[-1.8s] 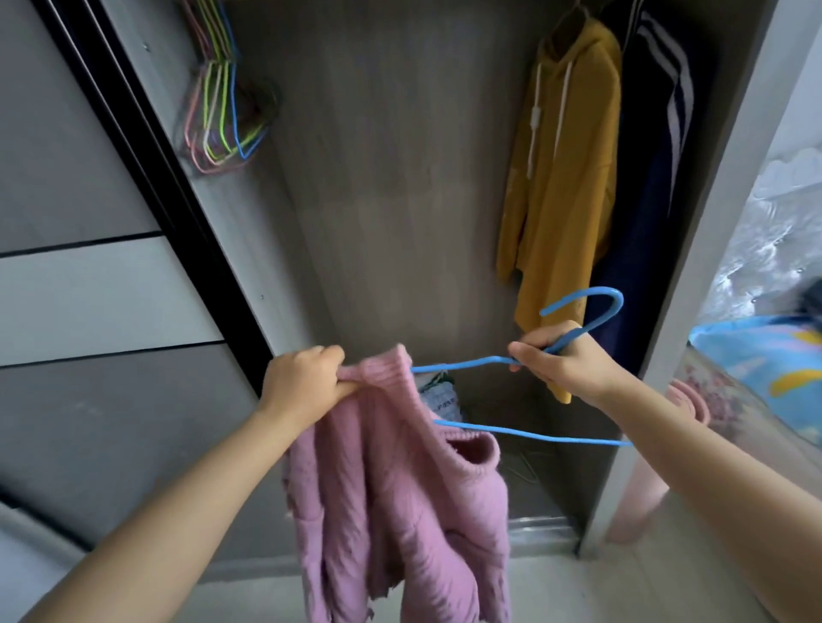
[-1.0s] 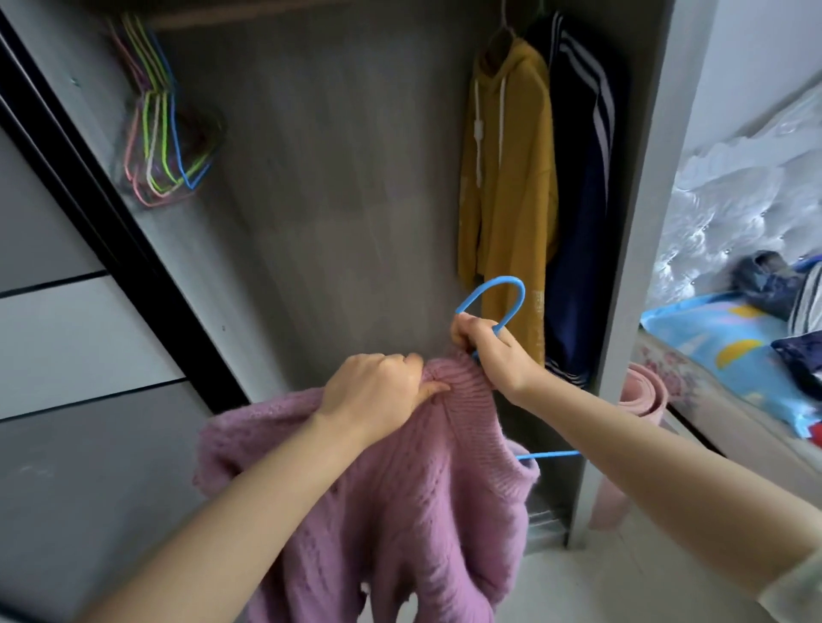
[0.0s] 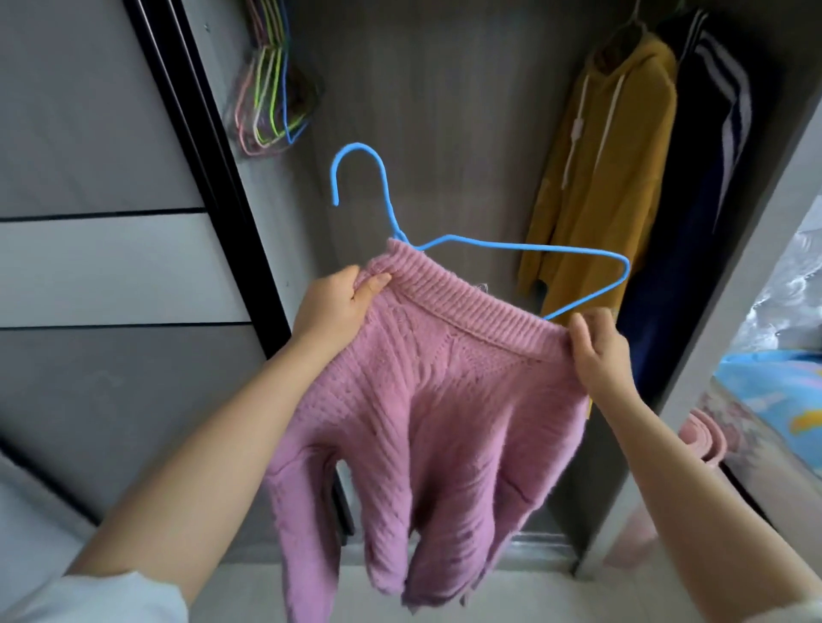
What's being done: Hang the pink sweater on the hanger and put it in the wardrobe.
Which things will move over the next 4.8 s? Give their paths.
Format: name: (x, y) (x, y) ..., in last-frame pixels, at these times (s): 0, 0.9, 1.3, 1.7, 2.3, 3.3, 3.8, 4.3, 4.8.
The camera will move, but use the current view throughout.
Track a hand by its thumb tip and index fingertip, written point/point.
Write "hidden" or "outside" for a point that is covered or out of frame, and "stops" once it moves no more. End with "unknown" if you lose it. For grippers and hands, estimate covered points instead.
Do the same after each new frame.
pink knit sweater: (430, 417) (404, 433) (398, 457) (422, 443) (398, 419) (462, 420) (490, 382) (561, 247) (558, 147)
blue wire hanger: (417, 251) (346, 277) (408, 302) (401, 272) (398, 247) (462, 222) (504, 185) (543, 37) outside
left hand: (380, 270)/(359, 294) (308, 297)/(290, 327) (368, 309)/(341, 308) (353, 264)/(312, 301) (348, 247)/(316, 256) (340, 255)/(300, 298) (393, 215)/(362, 227) (416, 74)/(407, 68) outside
right hand: (565, 311)/(568, 323) (541, 286)/(566, 329) (462, 286)/(516, 323) (533, 303)/(531, 249) (512, 320)/(549, 324) (586, 273)/(632, 295) (634, 273)/(681, 288) (644, 98)/(648, 85) outside/(618, 4)

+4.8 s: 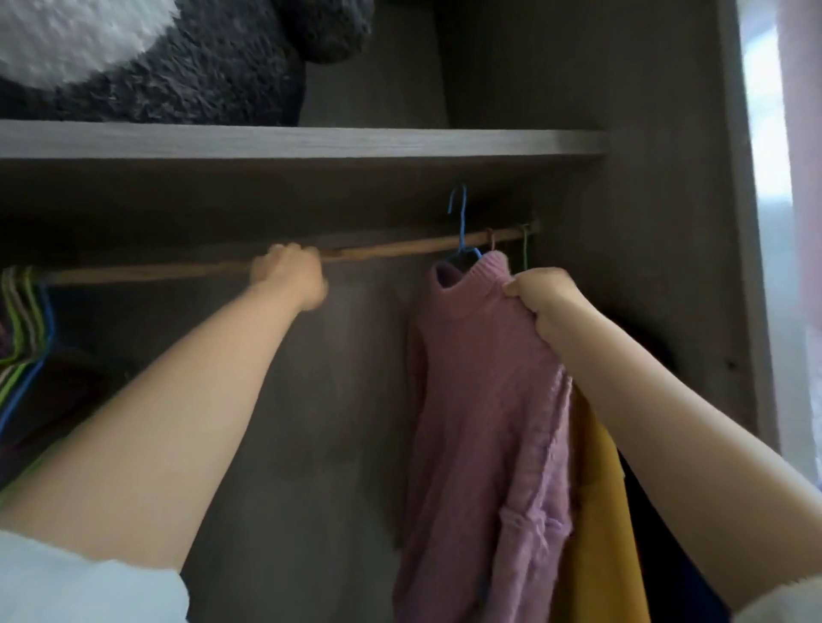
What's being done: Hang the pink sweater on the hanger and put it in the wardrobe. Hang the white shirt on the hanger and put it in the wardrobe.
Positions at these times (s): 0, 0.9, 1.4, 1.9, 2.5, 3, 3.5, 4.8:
pink knit sweater: (485, 437) (454, 458) (501, 473) stops
blue wire hanger: (462, 251) (455, 294) stops
left hand: (325, 275)/(303, 255) (415, 350)/(415, 323) (737, 596)/(727, 588) unknown
right hand: (501, 284)/(500, 287) (504, 374)/(505, 350) outside unknown

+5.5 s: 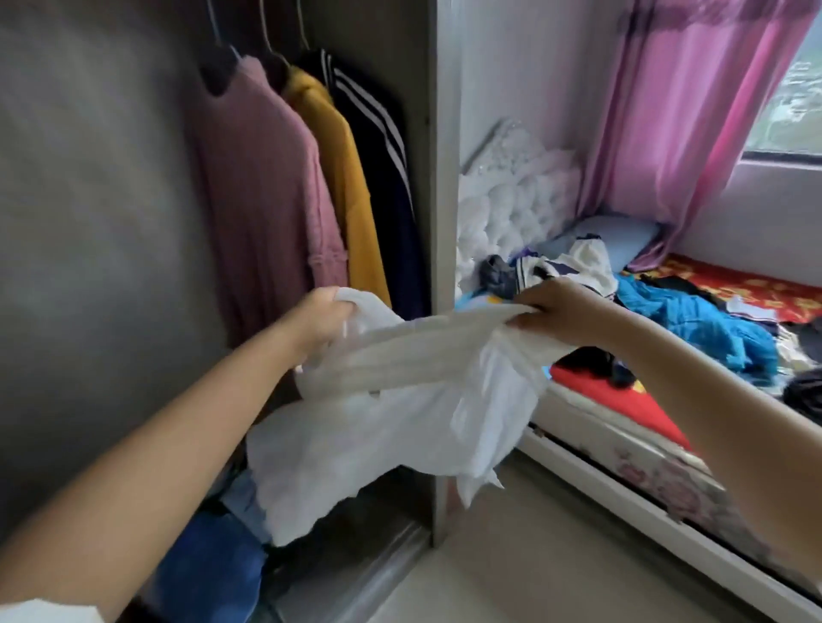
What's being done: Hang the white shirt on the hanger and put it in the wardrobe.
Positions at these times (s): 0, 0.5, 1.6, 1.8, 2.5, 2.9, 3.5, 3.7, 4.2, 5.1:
white shirt: (405, 392) (370, 424) (338, 388) (305, 417) (268, 446) (264, 495) (173, 532) (104, 596) outside outside
left hand: (349, 309)/(373, 309) (270, 356)/(244, 334) (242, 359)/(234, 344) (164, 376)/(169, 357) (80, 433)/(74, 396) (86, 489)/(69, 487) outside outside unknown
right hand: (508, 315)/(508, 316) (398, 200)/(383, 212) (349, 253)/(342, 239) (363, 235)/(362, 221) (342, 292)/(315, 277) (319, 268)/(307, 268) (257, 400)/(186, 333) (122, 499)/(48, 456) outside outside

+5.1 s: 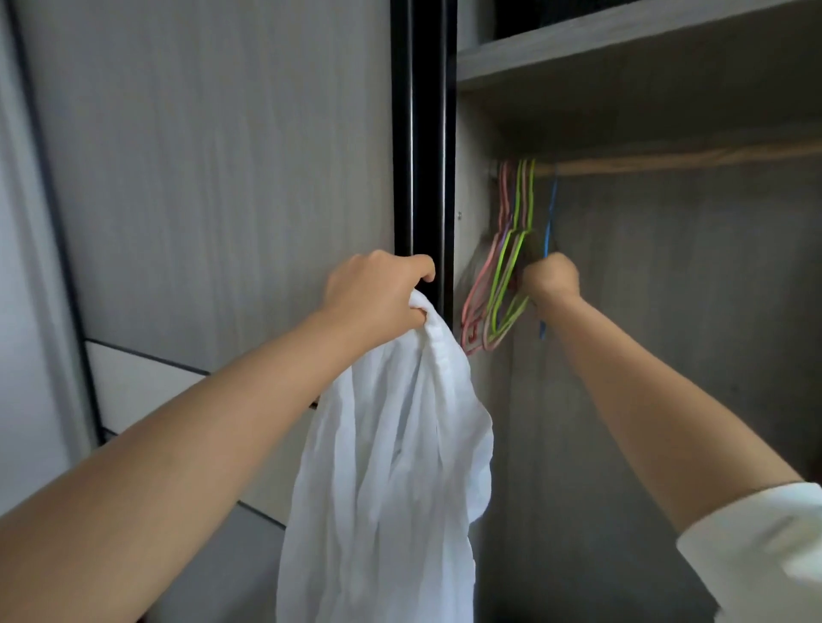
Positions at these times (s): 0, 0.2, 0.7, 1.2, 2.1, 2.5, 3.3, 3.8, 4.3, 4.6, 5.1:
white shirt: (392, 469) (403, 477) (491, 576) outside outside outside outside outside outside outside outside
blue wire hanger: (547, 244) (577, 253) (723, 508) outside outside outside outside outside outside outside outside
left hand: (416, 293)/(434, 256) (418, 301)/(430, 264) (507, 359)/(489, 387) outside outside outside outside outside outside outside outside
right hand: (535, 273)/(537, 274) (574, 273)/(576, 278) (748, 602)/outside outside outside outside outside outside outside outside outside

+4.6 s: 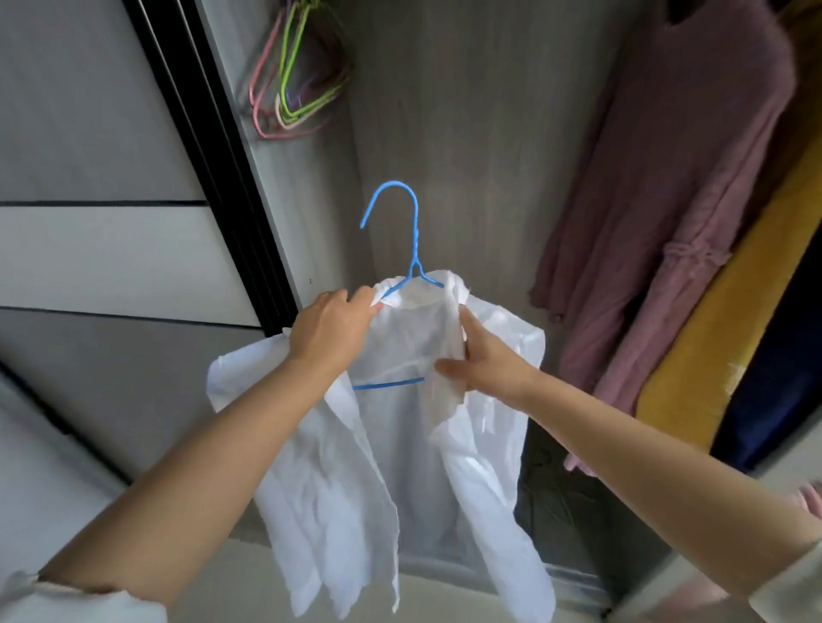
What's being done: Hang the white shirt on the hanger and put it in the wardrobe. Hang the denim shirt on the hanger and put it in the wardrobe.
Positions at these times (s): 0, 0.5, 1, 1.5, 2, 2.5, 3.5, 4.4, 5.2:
white shirt: (398, 430) (435, 411) (448, 431) (414, 415) (414, 386) (448, 378) (547, 253) (591, 154) (555, 121)
blue wire hanger: (411, 302) (468, 275) (488, 279) (458, 244) (436, 221) (442, 248) (557, 81) outside outside
left hand: (375, 300)/(348, 313) (423, 265)/(389, 276) (404, 271)/(370, 284) (362, 240)/(327, 254) (339, 221)/(309, 236) (372, 209)/(342, 220) (521, 101)/(491, 123) outside outside
right hand: (434, 369)/(433, 316) (534, 287)/(545, 294) (532, 284)/(533, 288) (507, 277)/(524, 250) (496, 258)/(517, 189) (543, 250)/(539, 247) (645, 91)/(633, 117) outside outside

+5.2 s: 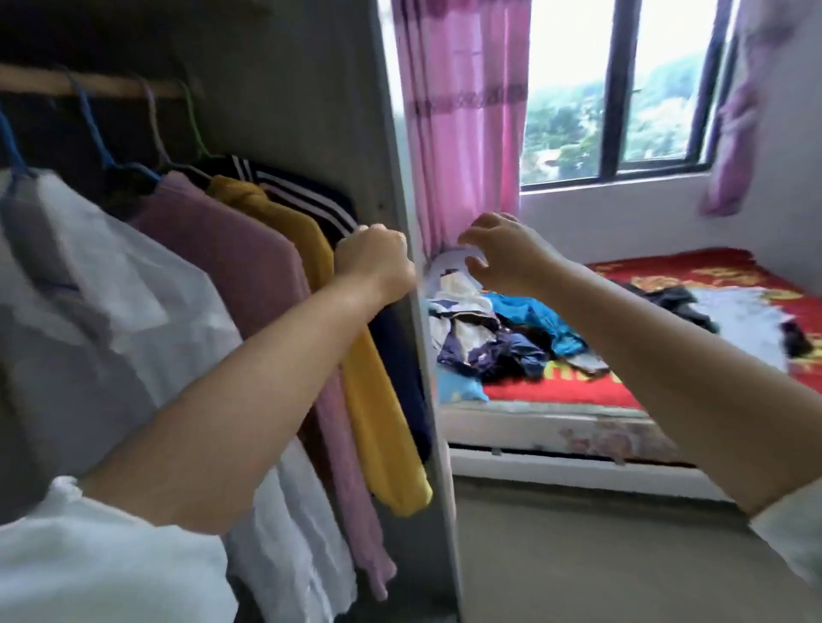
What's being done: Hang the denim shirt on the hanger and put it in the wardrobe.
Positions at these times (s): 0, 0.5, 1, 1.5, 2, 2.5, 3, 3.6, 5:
light blue denim shirt: hidden outside outside outside outside outside outside outside (402, 549)
left hand: (400, 253)/(389, 247) outside outside outside outside outside outside outside/(775, 258) (265, 322)/(226, 326)
right hand: (465, 257)/(452, 242) outside outside outside outside outside outside outside (390, 427)/(377, 432)

